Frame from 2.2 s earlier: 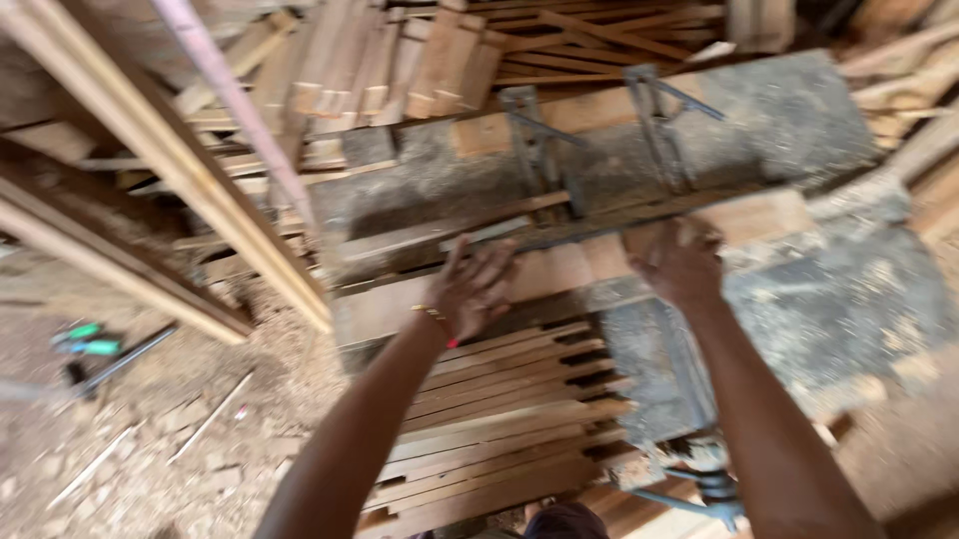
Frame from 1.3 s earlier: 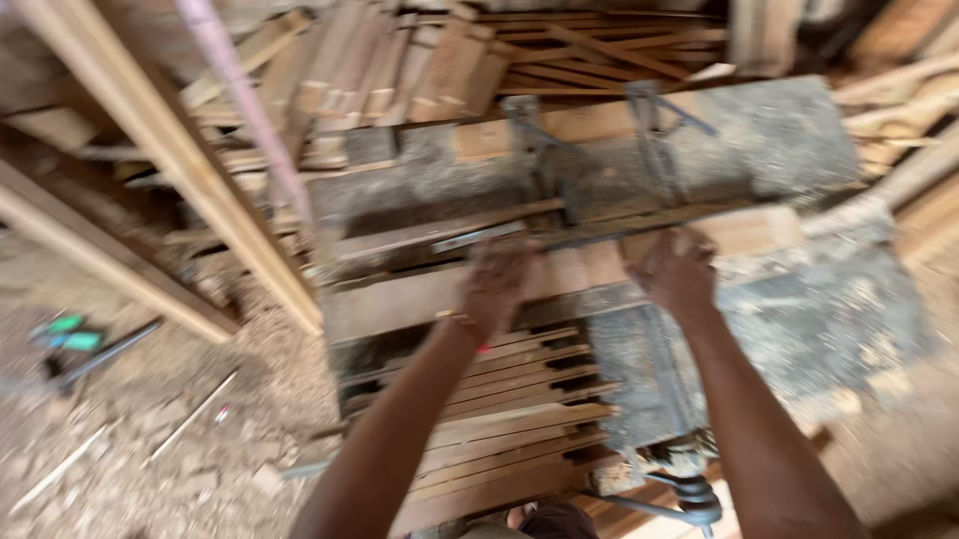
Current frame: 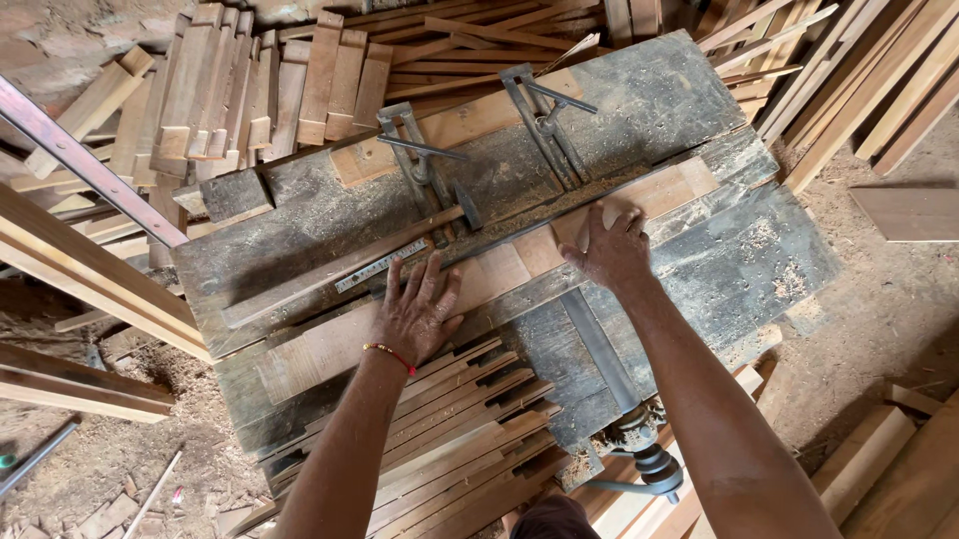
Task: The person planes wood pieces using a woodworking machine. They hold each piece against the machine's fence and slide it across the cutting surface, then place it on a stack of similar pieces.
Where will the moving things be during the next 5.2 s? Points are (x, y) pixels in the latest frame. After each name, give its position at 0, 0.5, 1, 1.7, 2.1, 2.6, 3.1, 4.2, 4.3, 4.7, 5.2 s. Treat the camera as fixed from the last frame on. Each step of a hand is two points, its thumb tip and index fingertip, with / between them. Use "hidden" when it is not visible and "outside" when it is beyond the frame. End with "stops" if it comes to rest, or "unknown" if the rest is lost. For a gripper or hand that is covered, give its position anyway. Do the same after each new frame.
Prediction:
pale wooden plank with tenoned ends: (617, 216) (621, 212) (624, 208) (639, 203) (642, 199) (650, 195) (713, 164) (378, 254) stops
pale wooden plank with tenoned ends: (393, 319) (399, 317) (403, 314) (425, 304) (435, 301) (447, 286) (461, 286) (485, 273) (484, 274) (499, 272) (484, 287)
left hand: (461, 316)/(454, 272) (468, 314)/(460, 271) (474, 311)/(467, 268) (492, 296)/(486, 254) (500, 292)/(496, 250) (514, 280)/(509, 240) (526, 277)/(520, 235) (536, 266)/(540, 235) (537, 266)/(541, 234) (550, 260)/(543, 248) (522, 246)/(524, 246)
right hand: (560, 248)/(599, 201) (566, 245)/(603, 199) (569, 244)/(605, 193) (587, 236)/(622, 186) (595, 231)/(629, 182) (645, 205)/(647, 206) (706, 191)/(722, 183) (454, 218)/(444, 201) (494, 239)/(490, 232) (521, 326)/(515, 306) (458, 341)/(487, 292)

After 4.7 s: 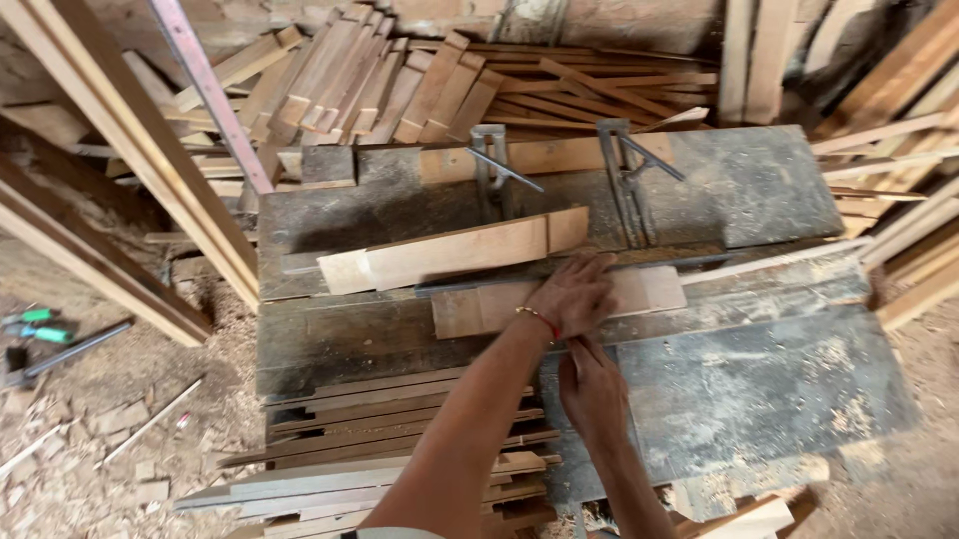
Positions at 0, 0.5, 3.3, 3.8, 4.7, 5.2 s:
pale wooden plank with tenoned ends: (559, 301) (543, 310) (515, 297) (576, 273) (626, 281) (650, 273)
tan wooden plank with tenoned ends: (367, 476) (367, 476) (367, 476) (367, 476) (366, 424) (392, 392)
left hand: (612, 304)/(609, 291) (591, 282)/(591, 283) (69, 499)/(61, 481) (117, 424)/(110, 405) (371, 431)/(376, 399) (369, 439)/(378, 362)
right hand: (568, 357)/(568, 336) (503, 353)/(543, 316) (489, 307)/(517, 321) (517, 295)/(549, 298) (553, 293)/(621, 272) (568, 288)/(636, 263)

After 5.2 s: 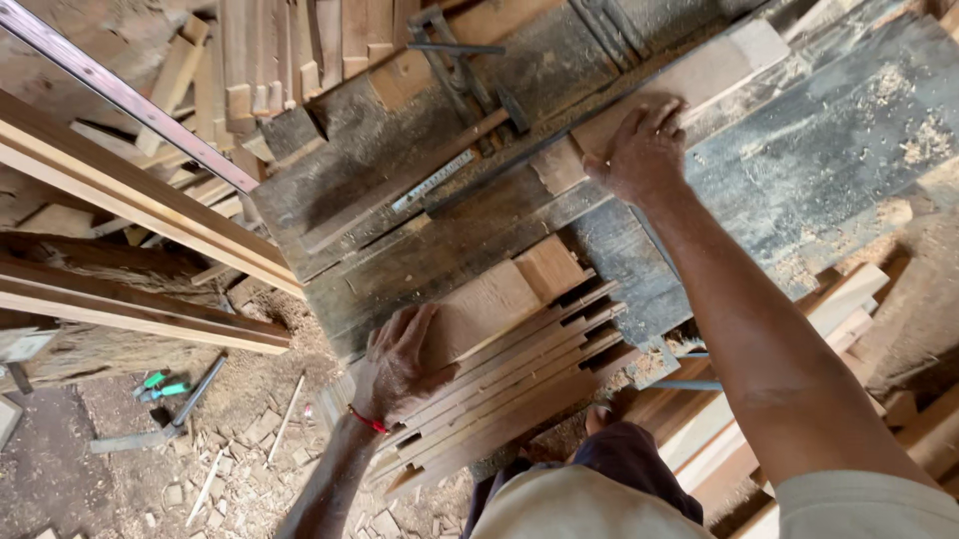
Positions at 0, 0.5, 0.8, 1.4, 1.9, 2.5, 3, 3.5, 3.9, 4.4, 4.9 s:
pale wooden plank with tenoned ends: (662, 105) (664, 115) (670, 114) (674, 107) (682, 97) (710, 85) (724, 75) (769, 47) (775, 52) (815, 35) (482, 147)
tan wooden plank with tenoned ends: (457, 326) (431, 265) (439, 256) (449, 244) (457, 234) (485, 221) (502, 210) (520, 198) (534, 188) (554, 180) (564, 176)
left hand: (454, 372)/(431, 303) (452, 289)/(445, 230) (487, 258)/(474, 207) (499, 242)/(484, 194) (510, 230)/(494, 188) (540, 216)/(525, 174) (556, 206)/(539, 164) (572, 197)/(558, 152) (585, 185)/(570, 141) (604, 181)/(590, 135) (606, 167)/(597, 131)
right hand: (583, 159)/(644, 102) (600, 163)/(658, 109) (601, 158)/(663, 104) (611, 151)/(673, 98) (621, 141)/(681, 84) (650, 131)/(710, 74) (662, 126)/(717, 61) (714, 91)/(757, 49) (744, 48)/(812, 47) (812, 10)/(833, 3) (510, 166)/(463, 146)

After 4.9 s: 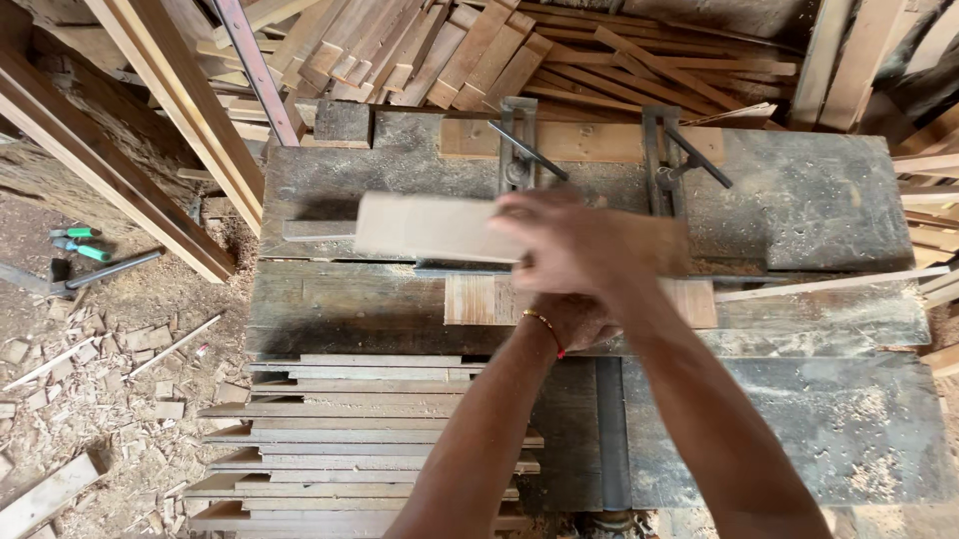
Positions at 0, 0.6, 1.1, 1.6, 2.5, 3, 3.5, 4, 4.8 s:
pale wooden plank with tenoned ends: (521, 235) (422, 241) (422, 241) (403, 253) (43, 392) (224, 517) outside hidden hidden
tan wooden plank with tenoned ends: (580, 301) (575, 294) (580, 302) (550, 317) (550, 302) (568, 300) (586, 299) (604, 298) (648, 294)
left hand: (622, 317)/(632, 280) (609, 322)/(620, 281) (601, 253)/(614, 251) (430, 240)/(428, 200) outside/(75, 359) (206, 501)/(231, 496) outside (76, 472)/(57, 457) (335, 466)/(338, 398)
right hand: (535, 276)/(504, 228) (646, 301)/(647, 293) (543, 333)/(580, 309) (468, 329)/(549, 313) (522, 328)/(587, 319) unknown

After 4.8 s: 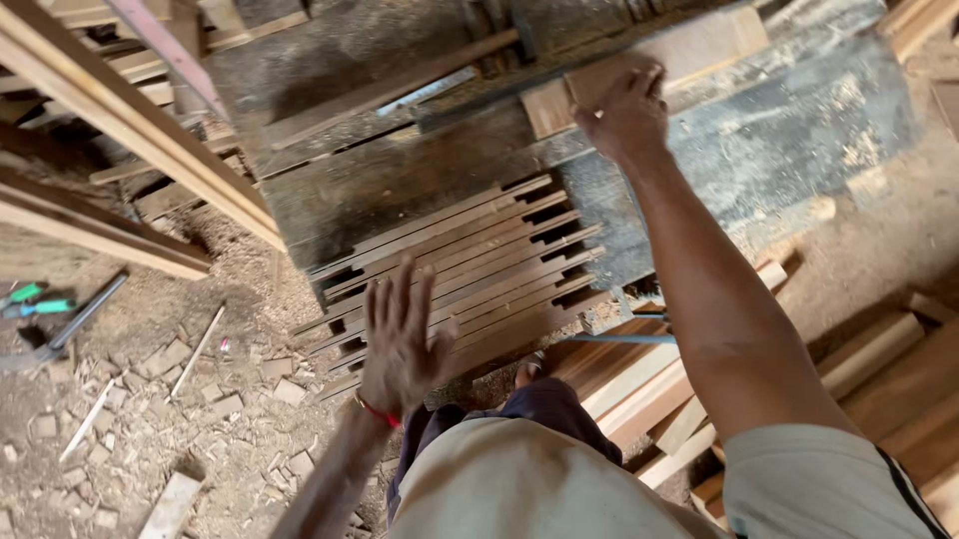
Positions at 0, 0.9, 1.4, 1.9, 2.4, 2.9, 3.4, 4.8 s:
tan wooden plank with tenoned ends: (647, 69) (653, 66) (670, 73) (680, 76) (684, 82) (686, 75) (703, 66) (764, 45)
reddish wooden plank with tenoned ends: (472, 353) (480, 378) (380, 225) (405, 198) (447, 183) (458, 173) (477, 163) (515, 151)
left hand: (454, 315)/(427, 262) (478, 393)/(467, 367) (375, 235)/(377, 220) (426, 224)/(425, 175) (497, 187)/(501, 139) (519, 169)/(517, 125) (538, 159)/(537, 112) (578, 142)/(577, 101)
right hand: (577, 109)/(640, 65) (600, 105)/(663, 57) (613, 111)/(672, 62) (624, 113)/(687, 63) (635, 109)/(697, 65) (639, 101)/(701, 56) (657, 93)/(715, 50) (744, 36)/(790, 33)

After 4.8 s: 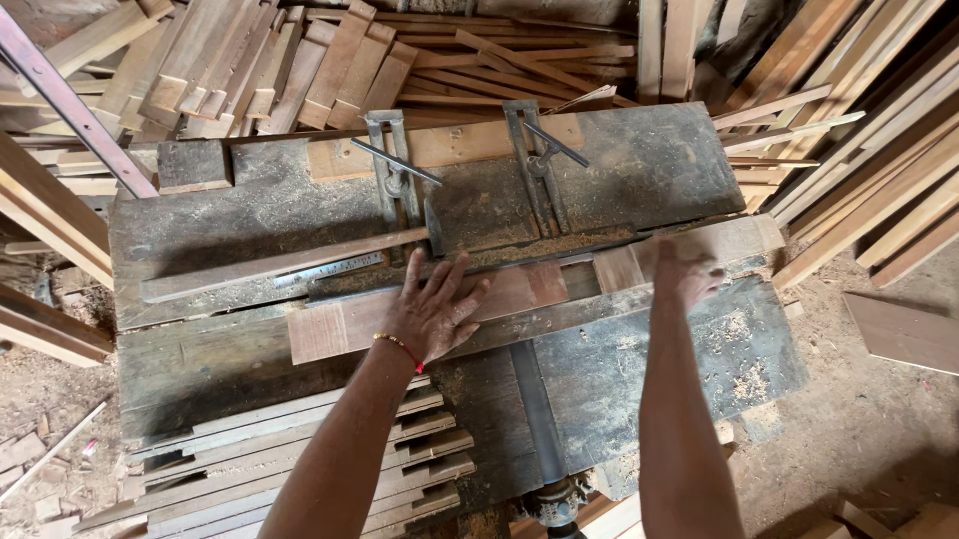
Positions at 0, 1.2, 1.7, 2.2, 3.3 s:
tan wooden plank with tenoned ends: (689, 253) (383, 251) (368, 258) stops
reddish wooden plank with tenoned ends: (429, 308) (471, 303) (469, 304) (440, 321) (455, 312)
left hand: (477, 327)/(486, 287) (511, 303)/(513, 267) (510, 322)/(516, 280) (468, 299)/(486, 276) (323, 278)/(333, 225)
right hand: (663, 251)/(704, 258) (382, 278)/(334, 247) (518, 319)/(525, 299) (407, 366)/(450, 311) (384, 333)/(463, 298)

